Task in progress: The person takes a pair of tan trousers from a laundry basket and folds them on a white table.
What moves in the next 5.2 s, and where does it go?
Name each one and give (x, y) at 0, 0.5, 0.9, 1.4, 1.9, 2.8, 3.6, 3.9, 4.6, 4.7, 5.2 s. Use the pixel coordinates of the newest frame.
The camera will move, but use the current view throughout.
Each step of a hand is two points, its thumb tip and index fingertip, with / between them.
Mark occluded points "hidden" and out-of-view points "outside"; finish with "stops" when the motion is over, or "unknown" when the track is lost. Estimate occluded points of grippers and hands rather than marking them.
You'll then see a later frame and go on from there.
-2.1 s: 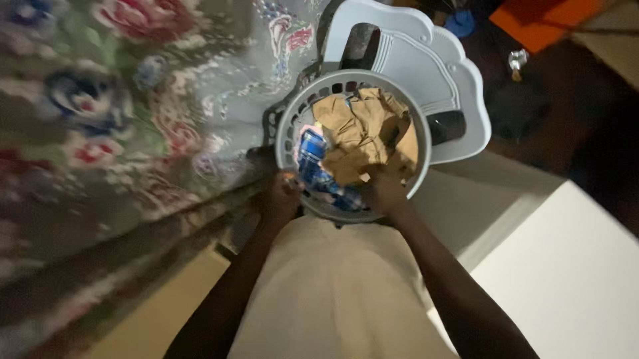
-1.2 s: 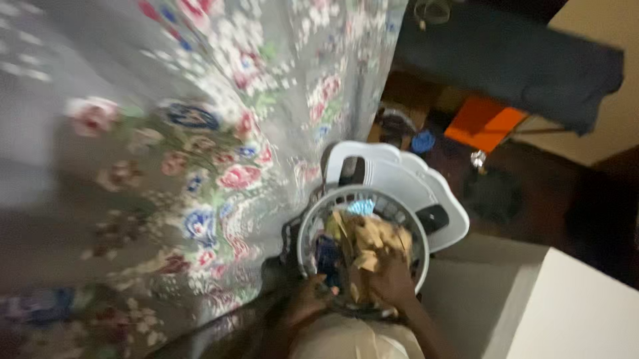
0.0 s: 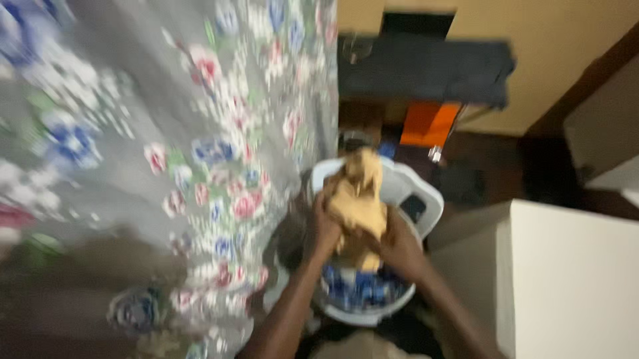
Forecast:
tan trousers with checked pockets: (357, 207) (394, 203) (388, 203) (387, 204) (411, 218) (384, 212) (404, 193) (380, 213) stops
left hand: (344, 203)/(330, 184) (373, 202)/(361, 183) (365, 203)/(358, 189) (365, 203)/(363, 189) (355, 215)/(359, 198) (366, 157)/(362, 133) (357, 184)/(351, 180) (338, 150)/(359, 148) (332, 154)/(337, 150) (329, 159)/(338, 150) (331, 171)/(340, 166)
right hand: (362, 228)/(379, 197) (402, 210)/(401, 188) (404, 209)/(408, 180) (390, 217)/(409, 190) (450, 214)/(451, 190) (408, 225)/(424, 209) (447, 164)/(441, 166) (393, 242)/(405, 180) (464, 189)/(438, 187) (465, 189)/(439, 184) (476, 195)/(464, 190)

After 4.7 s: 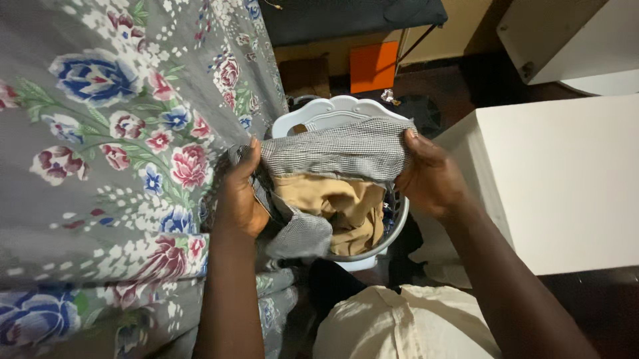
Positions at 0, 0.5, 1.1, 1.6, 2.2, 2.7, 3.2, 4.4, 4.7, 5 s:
tan trousers with checked pockets: (334, 189) (334, 190) (346, 151) (340, 117) (352, 164) (352, 194) (373, 126) (341, 155) (340, 160) (368, 158)
left hand: (252, 143)/(265, 130) (262, 157)/(273, 148) (263, 126)/(269, 117) (326, 176)/(296, 150) (254, 127)/(277, 112) (300, 121)/(299, 116) (309, 154)/(319, 154) (298, 146)/(340, 133) (294, 154)/(319, 147) (324, 210)/(325, 204)
right hand: (410, 133)/(383, 136) (423, 137)/(410, 135) (400, 107)/(378, 103) (397, 19)/(355, 6) (427, 99)/(428, 96) (357, 177)/(350, 167) (431, 78)/(398, 61) (391, 162)/(363, 161) (400, 155)/(381, 145) (410, 152)/(393, 138)

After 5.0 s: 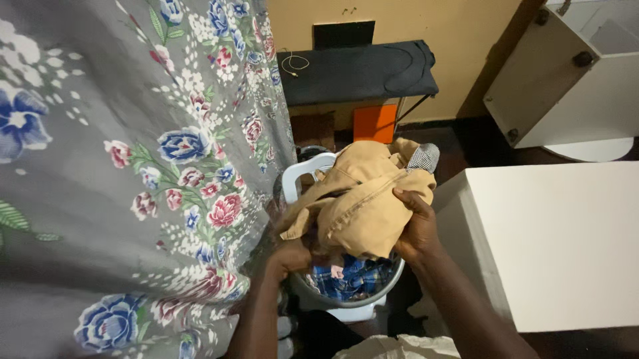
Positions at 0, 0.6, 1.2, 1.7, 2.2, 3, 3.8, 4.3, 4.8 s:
tan trousers with checked pockets: (364, 199) (356, 207) (353, 219) (361, 225) (363, 220) (348, 210) (377, 198) (332, 215) (342, 241)
left hand: (326, 249)/(327, 245) (313, 213)/(302, 209) (303, 204)/(319, 200) (296, 209)/(317, 202) (305, 219)/(335, 212) (300, 205)/(323, 191) (334, 213)/(326, 205) (324, 217)/(320, 205) (326, 244)/(328, 232)
right hand: (398, 192)/(385, 181) (390, 203)/(371, 194) (377, 218)/(364, 217) (388, 210)/(371, 207) (393, 196)/(370, 194) (411, 197)/(392, 192) (383, 204)/(390, 187) (382, 211)/(397, 192) (383, 202)/(353, 202)

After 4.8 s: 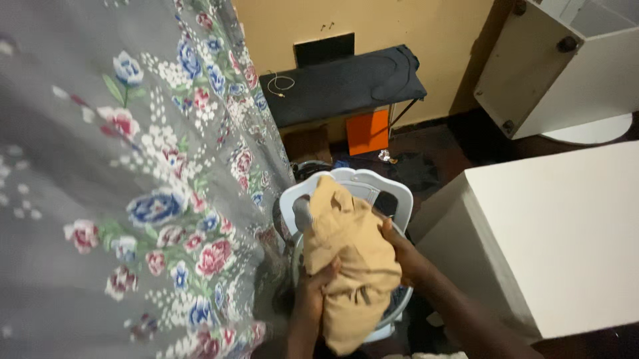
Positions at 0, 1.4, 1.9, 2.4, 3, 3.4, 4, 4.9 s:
tan trousers with checked pockets: (349, 261) (362, 254) (363, 273) (393, 281) (554, 336) outside outside outside
left hand: (334, 266)/(335, 253) (323, 249)/(334, 237) (322, 252)/(333, 246) (344, 269)/(361, 256) (490, 310)/(497, 304) (586, 311)/(585, 300) outside outside/(613, 286)
right hand: (387, 219)/(357, 221) (404, 211)/(369, 225) (400, 234)/(370, 241) (436, 283)/(402, 263) outside/(579, 314) outside outside outside

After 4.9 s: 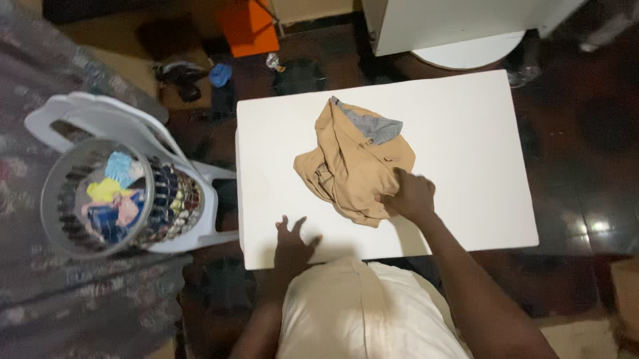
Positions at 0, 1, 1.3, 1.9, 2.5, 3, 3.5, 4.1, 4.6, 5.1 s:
tan trousers with checked pockets: (354, 162) (409, 146) (346, 137) (354, 152) (354, 149) (375, 92) (361, 151) (351, 160) stops
left hand: (320, 238)/(302, 215) (343, 113)/(321, 103) (251, 165)/(237, 170) (289, 253)/(268, 238) (270, 229)/(255, 209) (152, 114)/(152, 90) (280, 236)/(276, 227) (259, 218)/(255, 222) (349, 236)/(350, 216) (351, 247)/(359, 222)
right hand: (378, 197)/(397, 170) (516, 125)/(532, 118) (454, 193)/(463, 163) (424, 244)/(424, 233) (436, 227)/(445, 216) (563, 79)/(582, 50) (438, 250)/(447, 215) (417, 262)/(412, 231) (382, 234)/(380, 215) (430, 172)/(429, 176)

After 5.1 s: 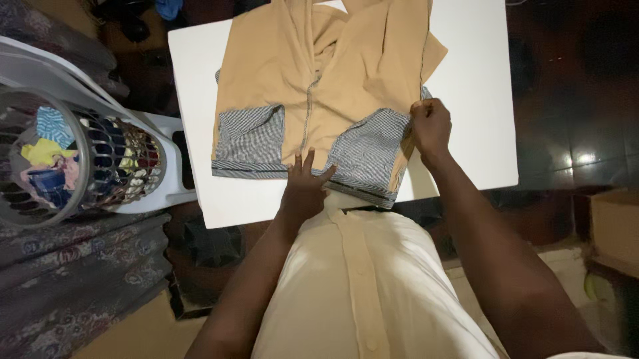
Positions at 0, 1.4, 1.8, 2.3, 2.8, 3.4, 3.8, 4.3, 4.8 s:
left hand: (328, 193)/(336, 167) (326, 182)/(327, 165) (234, 117)/(246, 126) (236, 144)/(238, 145) (221, 168)/(225, 168) (222, 163)/(221, 174) (219, 159)/(217, 174) stops
right hand: (414, 104)/(414, 110) (357, 196)/(343, 161) (359, 198)/(343, 168) (360, 198)/(344, 169) (361, 191)/(346, 159) (357, 197)/(342, 170) (360, 207)/(354, 196) (368, 187)/(374, 167) (396, 130)/(416, 124)

